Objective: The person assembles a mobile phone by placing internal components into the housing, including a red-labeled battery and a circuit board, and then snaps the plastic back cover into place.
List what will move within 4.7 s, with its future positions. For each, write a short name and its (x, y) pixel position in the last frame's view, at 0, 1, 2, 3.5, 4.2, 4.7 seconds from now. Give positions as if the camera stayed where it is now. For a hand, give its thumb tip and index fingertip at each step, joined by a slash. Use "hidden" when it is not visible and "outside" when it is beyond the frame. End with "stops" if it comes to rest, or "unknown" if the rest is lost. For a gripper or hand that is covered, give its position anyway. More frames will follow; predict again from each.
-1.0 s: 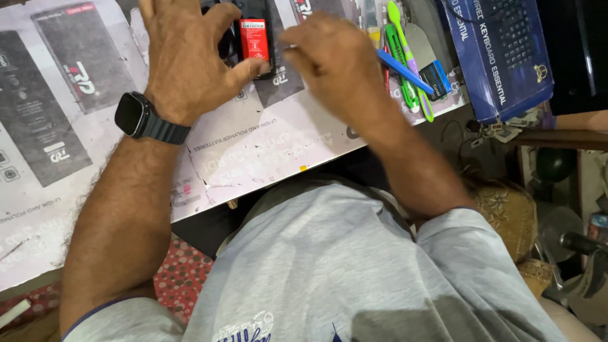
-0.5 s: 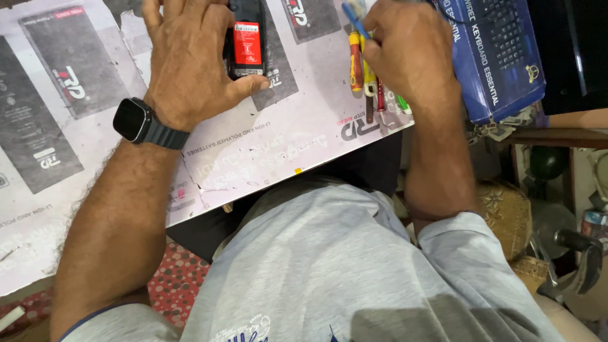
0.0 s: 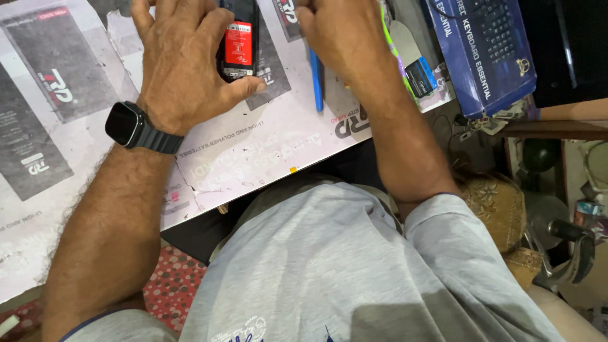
black phone with red battery: (238, 36) (245, 36) (234, 38) (250, 36) (257, 42) (251, 27)
blue toothbrush: (313, 55) (298, 35) stops
flat dark metal tool: (366, 97) (366, 97) hidden hidden hidden (368, 52)
left hand: (259, 90)/(226, 30) (212, 30)/(218, 28) (225, 26)/(238, 34) (251, 60)/(233, 25) (251, 62)/(246, 50) (250, 45)/(237, 39)
right hand: (301, 10)/(305, 8) (385, 78)/(392, 65) (257, 59)/(255, 29) (380, 94)/(381, 78) (370, 78)/(374, 53) (377, 73)/(378, 48)

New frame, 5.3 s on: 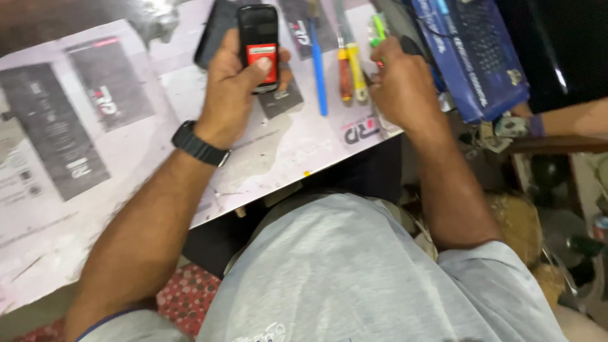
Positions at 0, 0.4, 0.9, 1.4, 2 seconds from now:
black phone with red battery: (259, 48) (283, 62) (265, 57) (249, 68) (245, 36)
flat dark metal tool: (368, 73) (366, 75) (331, 40) (356, 19) (333, 30)
left hand: (269, 60)/(268, 41) (288, 66)/(292, 48) (269, 60)/(277, 40) (252, 70)/(254, 50) (251, 57)/(227, 37)
right hand: (381, 80)/(380, 54) (377, 91)/(380, 80) (331, 60)/(334, 60) (350, 30)/(348, 36) (336, 51)/(348, 37)

